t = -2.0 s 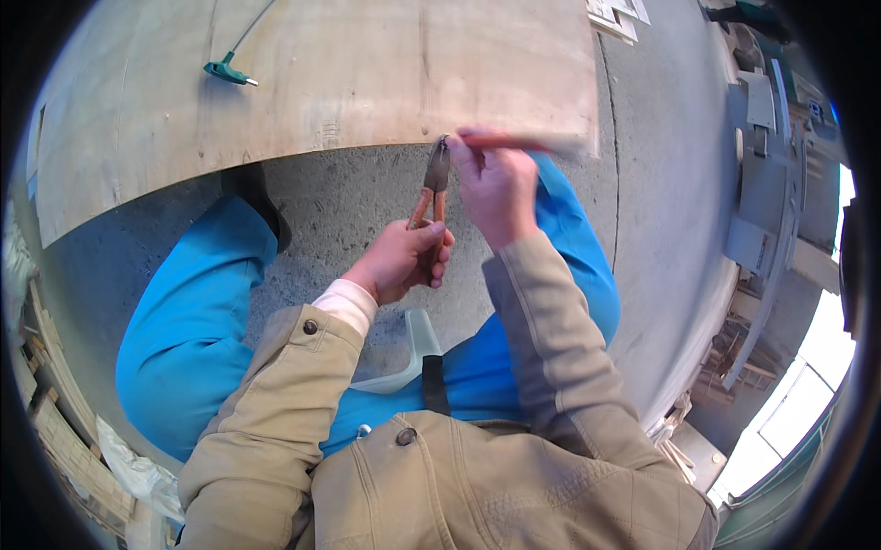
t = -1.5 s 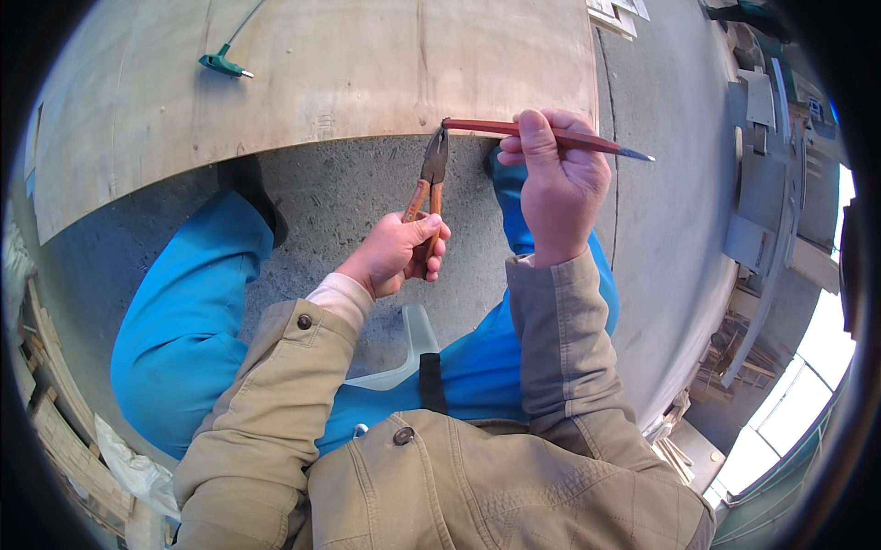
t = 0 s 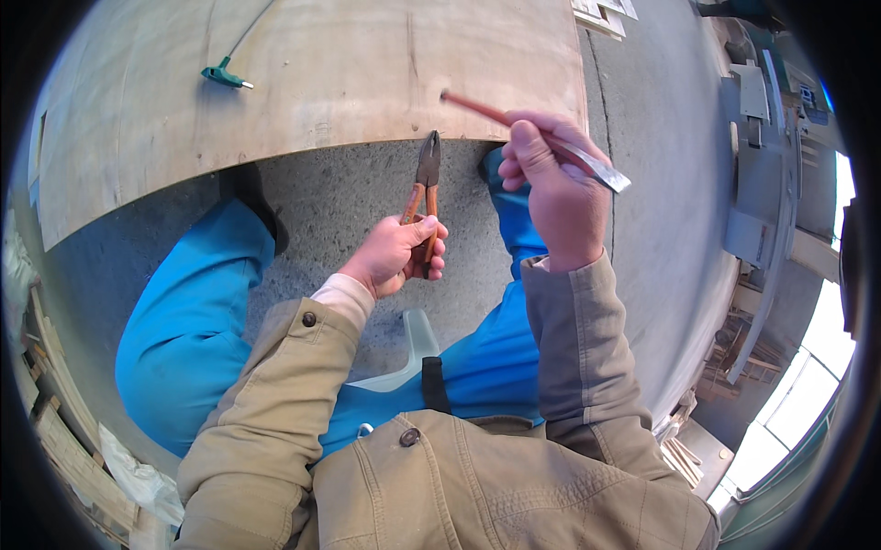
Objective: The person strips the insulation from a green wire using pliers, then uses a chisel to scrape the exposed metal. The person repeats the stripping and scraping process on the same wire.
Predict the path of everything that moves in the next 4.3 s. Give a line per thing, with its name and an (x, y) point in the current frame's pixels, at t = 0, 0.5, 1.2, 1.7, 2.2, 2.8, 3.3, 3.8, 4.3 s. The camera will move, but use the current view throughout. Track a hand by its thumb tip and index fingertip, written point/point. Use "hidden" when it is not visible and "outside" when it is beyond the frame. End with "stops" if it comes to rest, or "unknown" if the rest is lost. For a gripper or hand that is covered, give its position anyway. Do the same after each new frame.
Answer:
orange-handled pliers: (424, 192) (425, 192) (427, 192) (427, 192) (426, 193) (425, 191) (414, 197) (405, 208) (317, 166)
red steel chisel: (534, 133) (535, 130) (522, 106) (537, 102) (543, 99) (577, 120) (565, 194) (559, 190) (614, 222)
left hand: (433, 218)/(441, 234) (434, 217)/(443, 235) (435, 218)/(442, 236) (434, 216)/(441, 235) (432, 219)/(437, 239) (432, 219)/(440, 237) (417, 220)/(429, 233) (409, 236)/(416, 242) (295, 210)/(292, 166)
right hand: (517, 123)/(510, 117) (512, 108)/(506, 118) (482, 101)/(489, 108) (478, 87)/(486, 96) (473, 86)/(483, 92) (504, 113)/(512, 119) (514, 181)/(518, 185) (508, 182)/(511, 187) (571, 207)/(571, 214)

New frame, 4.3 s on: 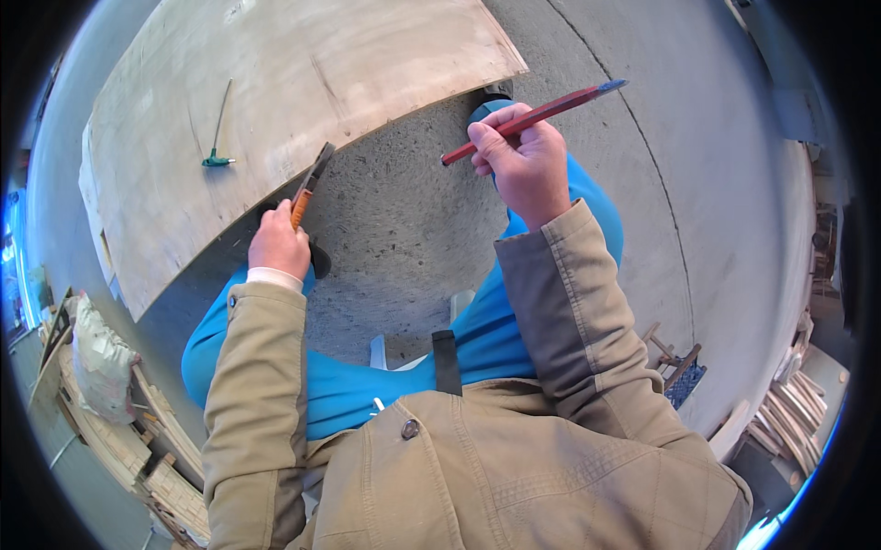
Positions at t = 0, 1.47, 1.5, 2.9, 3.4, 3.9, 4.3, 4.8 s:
orange-handled pliers: (303, 194) (304, 138) (304, 137) (303, 141) (302, 142) (300, 142) (297, 146) (305, 135)
red steel chisel: (534, 118) (534, 114) (534, 114) (513, 117) (501, 120) stops
left hand: (298, 231)/(285, 202) (272, 139)/(279, 127) (272, 138)/(279, 127) (274, 156)/(272, 144) (275, 145)/(275, 140) (279, 157)/(281, 135) (275, 162)/(279, 136) (277, 143)/(286, 121)
right hand: (473, 127)/(480, 133) (483, 121)/(491, 130) (482, 121)/(491, 130) (465, 140)/(480, 146) (461, 146)/(474, 150) stops

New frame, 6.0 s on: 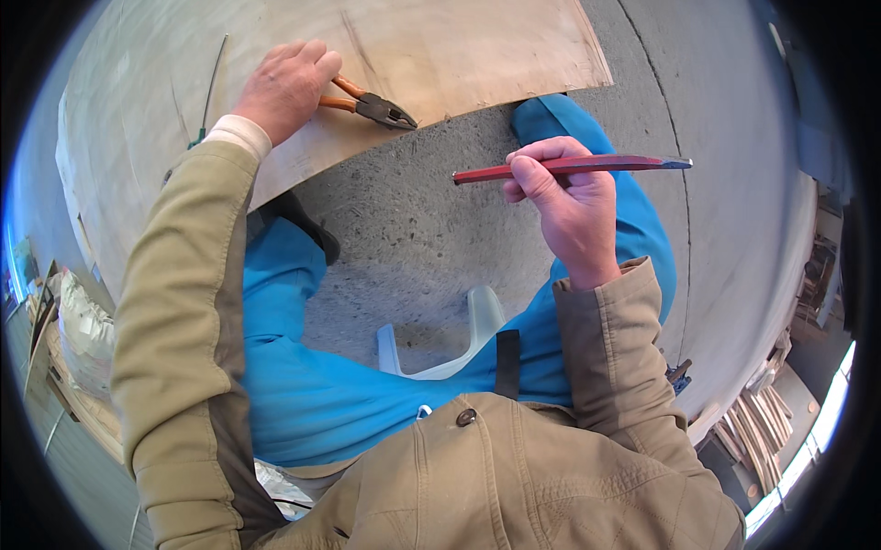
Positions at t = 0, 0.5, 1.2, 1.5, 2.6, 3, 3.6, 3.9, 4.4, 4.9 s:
orange-handled pliers: (350, 99) (356, 98) (363, 100) (361, 101) (350, 130) (377, 171) (391, 176) (388, 175) (371, 167) (359, 161)
red steel chisel: (573, 165) (558, 123) (512, 102) (519, 108) (574, 91) (631, 136) (626, 162) (614, 157) (578, 142) (572, 141)
left hand: (317, 75)/(327, 69) (318, 75)/(326, 68) (324, 72)/(330, 66) (322, 73)/(327, 69) (302, 134)/(309, 115) (379, 218)/(344, 197) (406, 220)/(370, 207) (400, 219)/(367, 201) (353, 213)/(340, 186) (337, 206)/(328, 183)
right hand: (518, 161)/(517, 159) (477, 116)/(488, 110) (422, 99)/(442, 103) (434, 98)/(442, 91) (470, 100)/(484, 104) (534, 130)/(537, 135) (547, 162)/(550, 166) (536, 159)/(541, 164) (509, 148)/(514, 153) (505, 152)/(509, 154)

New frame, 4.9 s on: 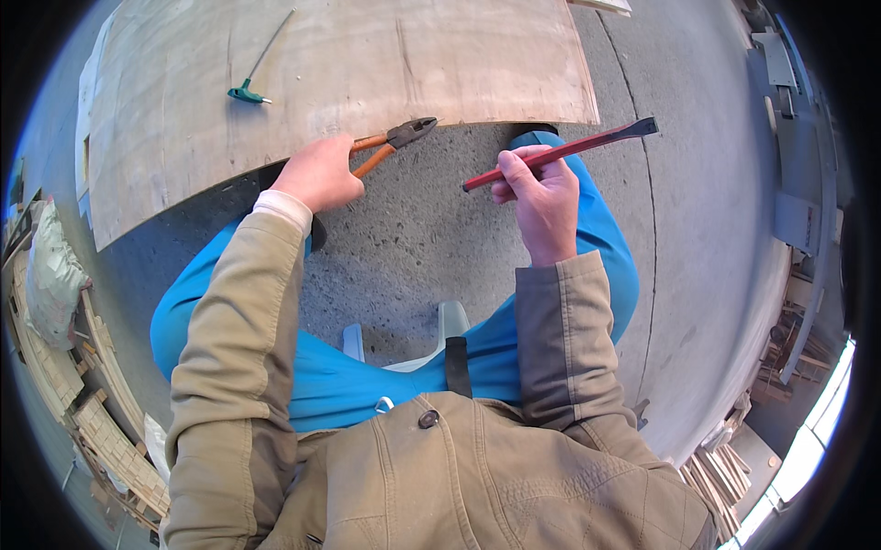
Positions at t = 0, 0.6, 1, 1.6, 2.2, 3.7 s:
orange-handled pliers: (376, 147) (384, 156) (397, 164) (402, 168) (434, 186) (451, 172)
red steel chisel: (560, 153) (559, 154) (548, 151) (554, 152) (560, 156) (577, 163)
left hand: (348, 181)/(343, 161) (354, 192)/(349, 175) (391, 211)/(377, 195) (396, 191)/(395, 196) (432, 214)/(438, 209) (455, 183)/(469, 192)
right hand: (506, 152)/(508, 157) (500, 154)/(502, 155) (490, 154)/(492, 158) (496, 156)/(499, 160) (502, 157)/(504, 161) (521, 163)/(522, 165)

